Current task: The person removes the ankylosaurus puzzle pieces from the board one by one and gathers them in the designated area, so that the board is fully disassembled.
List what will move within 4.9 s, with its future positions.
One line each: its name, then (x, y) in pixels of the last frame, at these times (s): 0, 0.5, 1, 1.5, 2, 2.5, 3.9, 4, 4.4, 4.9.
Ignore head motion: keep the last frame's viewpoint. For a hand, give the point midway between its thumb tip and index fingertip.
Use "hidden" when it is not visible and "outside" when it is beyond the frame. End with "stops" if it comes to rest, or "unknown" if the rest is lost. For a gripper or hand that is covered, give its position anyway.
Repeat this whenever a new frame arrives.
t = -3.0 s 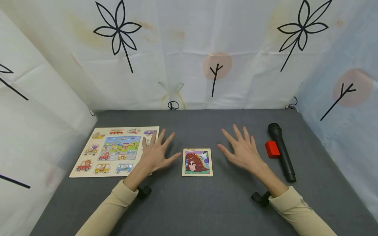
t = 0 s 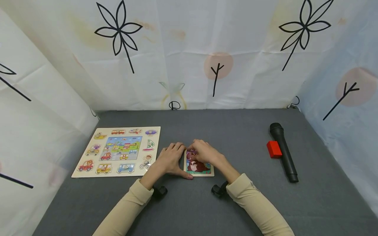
pink and brown corner puzzle piece: (191, 154) (195, 148) (212, 138) (217, 139) stops
right hand: (188, 155) (193, 149) (210, 140) (216, 140) (216, 140) (214, 138) (193, 154) (193, 156) stops

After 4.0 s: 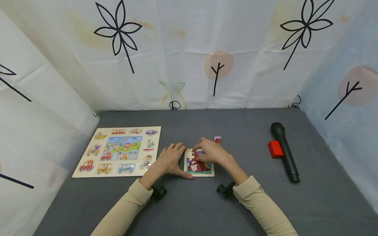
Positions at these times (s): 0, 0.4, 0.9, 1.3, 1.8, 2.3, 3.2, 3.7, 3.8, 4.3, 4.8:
purple and brown edge puzzle piece: (199, 153) (199, 154) (199, 154) (198, 153) (198, 153) (199, 153) (199, 153) (199, 152) (199, 152) (203, 146) (223, 136)
right hand: (193, 156) (193, 159) (193, 159) (192, 159) (194, 156) (194, 156) (195, 154) (195, 155) (195, 154) (200, 147) (219, 137)

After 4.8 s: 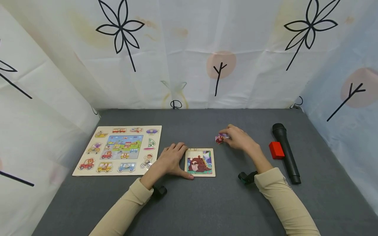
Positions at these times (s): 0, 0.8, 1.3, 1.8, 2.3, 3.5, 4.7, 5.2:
right hand: (221, 137) (228, 140) (228, 140) (226, 139) (209, 147) (204, 159) (205, 155) (206, 152)

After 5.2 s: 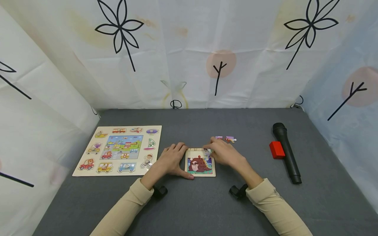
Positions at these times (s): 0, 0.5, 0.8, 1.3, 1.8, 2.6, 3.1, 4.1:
purple, white and green corner puzzle piece: (208, 153) (225, 140) (238, 138) stops
right hand: (206, 152) (223, 140) (236, 137) (241, 138) (241, 138) (218, 141) (198, 154) (192, 168)

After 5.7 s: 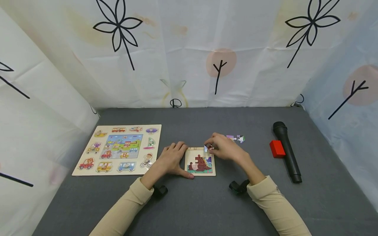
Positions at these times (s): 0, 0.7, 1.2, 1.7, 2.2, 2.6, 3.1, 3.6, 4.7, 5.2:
dinosaur face puzzle piece: (208, 148) (219, 148) stops
right hand: (206, 150) (218, 148) (217, 148) (209, 151) (199, 158) (196, 163) (196, 165) (196, 164) (197, 162) (201, 156)

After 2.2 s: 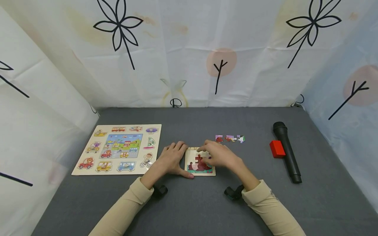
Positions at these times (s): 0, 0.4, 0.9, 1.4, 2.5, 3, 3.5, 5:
reddish-brown dinosaur body puzzle piece: (200, 161) (200, 160) (201, 160) (200, 160) (200, 159) (204, 155) (222, 145) (232, 147)
right hand: (199, 158) (196, 163) (196, 165) (196, 164) (197, 162) (201, 156) (219, 148) (230, 149)

